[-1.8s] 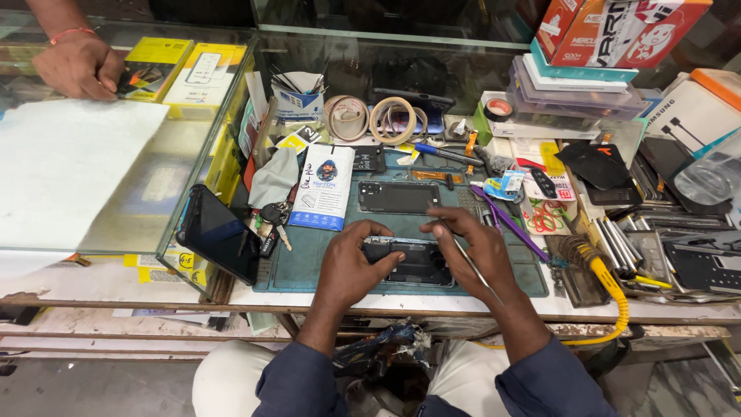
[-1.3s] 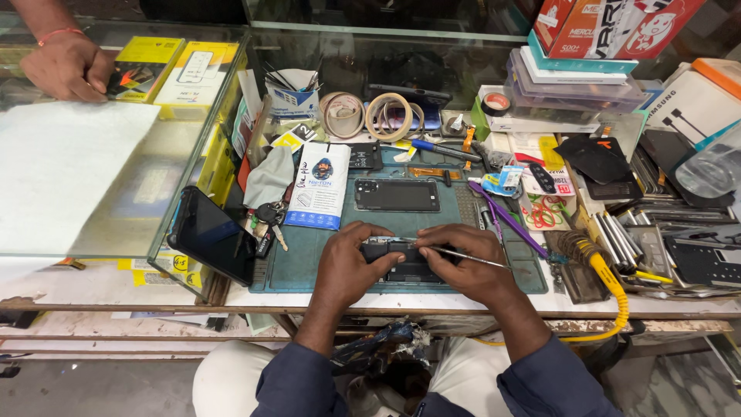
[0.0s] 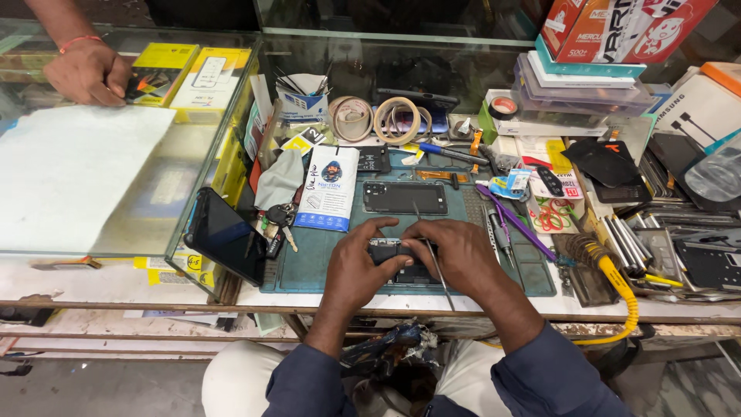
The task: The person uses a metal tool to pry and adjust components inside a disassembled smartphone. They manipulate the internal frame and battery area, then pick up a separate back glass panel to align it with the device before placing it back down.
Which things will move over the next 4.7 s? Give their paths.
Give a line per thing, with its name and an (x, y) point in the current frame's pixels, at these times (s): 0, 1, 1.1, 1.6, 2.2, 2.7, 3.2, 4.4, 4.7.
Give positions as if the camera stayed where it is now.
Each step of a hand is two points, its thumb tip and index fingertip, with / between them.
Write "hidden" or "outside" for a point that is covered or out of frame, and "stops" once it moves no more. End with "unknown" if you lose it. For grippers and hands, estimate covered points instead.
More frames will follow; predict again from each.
thin metal pry tool: (434, 257) (466, 272) (472, 276) (482, 269) (471, 270) (465, 272) (465, 263) (460, 268) (462, 273)
left hand: (410, 264)/(393, 221) (405, 261)/(387, 210) (404, 259)/(388, 211) (403, 259)/(390, 222) (403, 272)/(403, 256) stops
right hand: (405, 244)/(411, 238) (443, 243)/(440, 235) (446, 243)/(443, 237) (461, 236)/(454, 220) (418, 268)/(413, 256) (416, 273)/(411, 259) (417, 269)/(412, 257) (417, 273)/(412, 260) (416, 276)/(408, 261)

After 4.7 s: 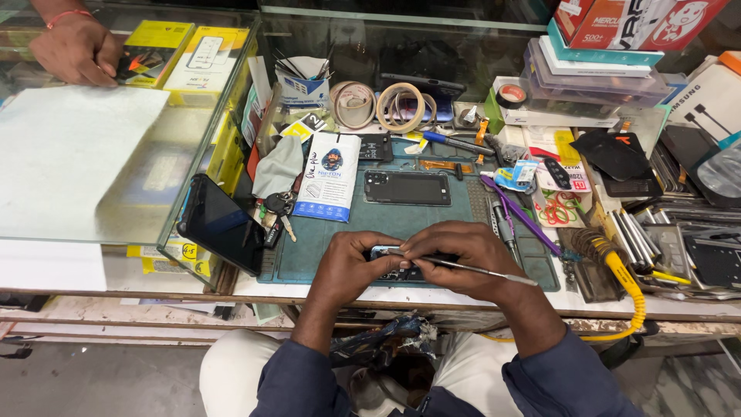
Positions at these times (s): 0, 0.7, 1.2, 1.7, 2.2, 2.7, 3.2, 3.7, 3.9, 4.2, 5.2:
thin metal pry tool: (468, 268) (466, 268) (455, 266) (454, 269) (469, 263) (462, 268) (462, 272) (464, 272) (460, 270) (472, 269) (532, 284)
opened smartphone body: (415, 264) (414, 264) (416, 265) (416, 266) (416, 265) (418, 266) (419, 264) (419, 265) (417, 265) (420, 260) (431, 263)
right hand: (420, 270)/(412, 255) (419, 269)/(411, 256) (415, 270)/(410, 256) (415, 275)/(412, 257) (421, 266)/(415, 255) (420, 270)/(415, 254) (416, 270)/(416, 254) (416, 268)/(415, 253) (416, 269)/(416, 254) (420, 259)/(420, 247) (476, 255)/(480, 241)

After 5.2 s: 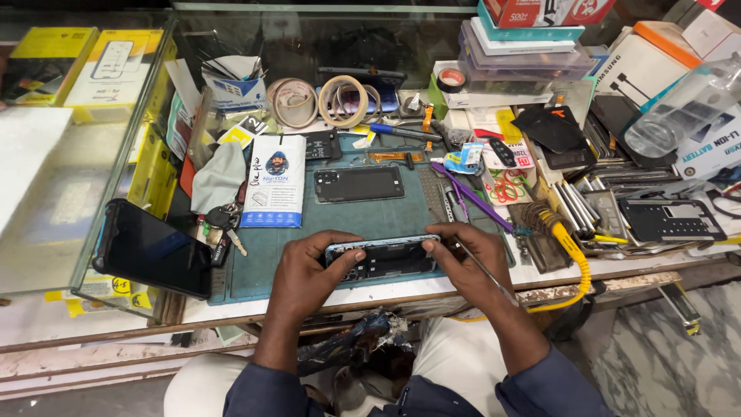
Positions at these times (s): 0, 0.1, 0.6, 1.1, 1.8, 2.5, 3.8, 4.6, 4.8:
thin metal pry tool: (482, 266) (484, 267) (490, 263) (484, 264) (501, 252) (472, 287) (468, 280) (468, 260) (471, 255)
opened smartphone body: (384, 259) (384, 259) (385, 256) (386, 250) (381, 248) stops
left hand: (362, 255)/(358, 242) (362, 255)/(358, 241) (363, 250)/(359, 237) (405, 275)/(373, 216) (431, 265)/(396, 221) stops
right hand: (427, 245)/(430, 231) (429, 242)/(430, 231) (442, 241)/(435, 228) (434, 248)/(434, 219) (474, 230)/(451, 212) (440, 259)/(444, 246) (439, 250)/(442, 241) (439, 244)/(435, 239) (433, 241)/(429, 235)

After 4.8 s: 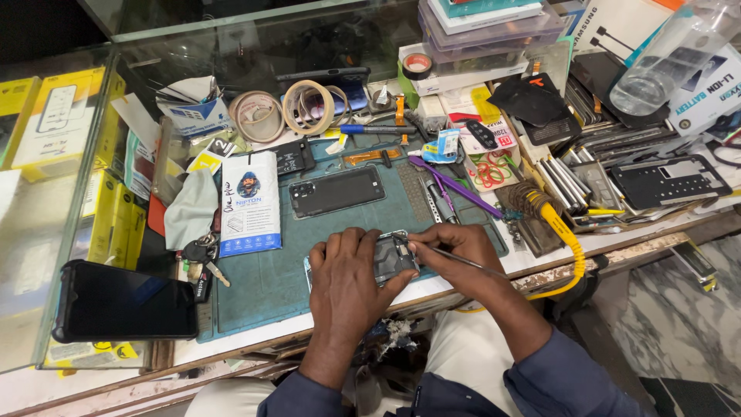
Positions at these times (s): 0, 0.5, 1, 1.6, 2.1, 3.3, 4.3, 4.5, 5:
thin metal pry tool: (456, 257) (453, 264) (459, 247) (453, 245) (453, 251) (426, 240) (495, 226) (510, 200) (481, 280)
left hand: (415, 277)/(374, 233) (413, 276)/(374, 232) (415, 277)/(375, 234) (413, 278)/(375, 233) (413, 278)/(375, 231) (411, 278)/(363, 219) (409, 277)/(367, 233) stops
right hand: (415, 248)/(411, 242) (413, 249)/(410, 244) (418, 242)/(418, 239) (409, 241)/(411, 241) (412, 244)/(416, 237) (380, 232)/(391, 233) (447, 203)/(443, 186) (484, 190)/(470, 168) (438, 262)/(435, 247)

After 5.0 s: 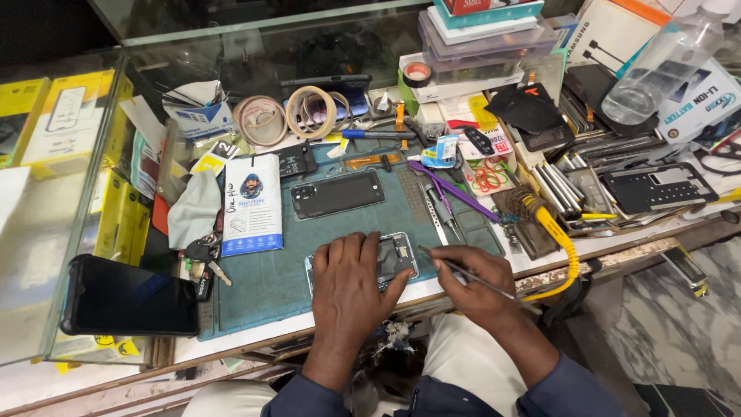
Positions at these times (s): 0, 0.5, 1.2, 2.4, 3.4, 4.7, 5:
thin metal pry tool: (479, 280) (480, 285) (485, 249) (459, 270) (466, 286) (441, 296) (444, 295)
left hand: (410, 271)/(372, 233) (408, 271)/(370, 235) (392, 272)/(384, 269) (401, 277)/(375, 237) (407, 278)/(373, 240) stops
right hand: (436, 263)/(434, 248) (429, 268)/(430, 258) (449, 254)/(445, 249) (425, 260)/(421, 247) (431, 268)/(433, 256) (416, 271)/(420, 257) (419, 275)/(422, 260)

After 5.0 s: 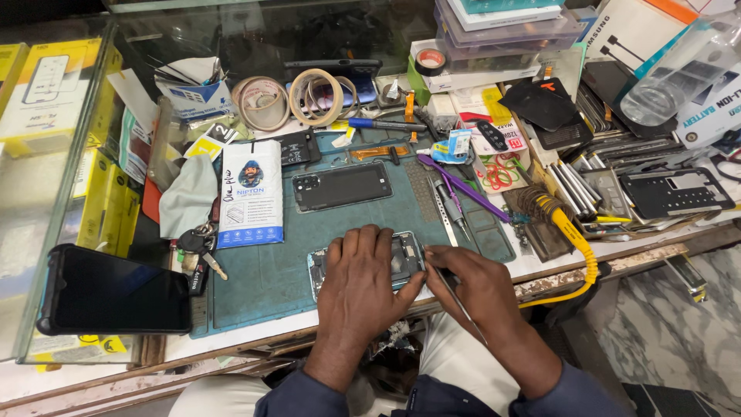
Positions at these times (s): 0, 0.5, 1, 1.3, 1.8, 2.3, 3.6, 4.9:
thin metal pry tool: (455, 297) (468, 257) (461, 223) (455, 206) (445, 176) (485, 211) (429, 265) (391, 214)
opened smartphone body: (366, 264) (367, 263) (369, 266) (363, 271) (365, 271) (356, 228) (330, 206) (330, 206)
phone back glass panel: (342, 186) (342, 186) (342, 186) (338, 188) (363, 156) (391, 166) (343, 268) (354, 264)
left hand: (420, 275)/(383, 232) (422, 274)/(385, 232) (420, 273)/(387, 227) (402, 298)/(382, 239) (381, 293)/(368, 241) (370, 244)/(361, 202) (345, 320)/(318, 282) (334, 292)/(292, 263)
right hand: (430, 274)/(433, 259) (437, 254)/(431, 246) (420, 207)/(413, 197) (369, 203)/(365, 189) (410, 161)/(413, 154) (437, 182)/(447, 179) (399, 254)/(387, 244) (363, 199)/(353, 177)

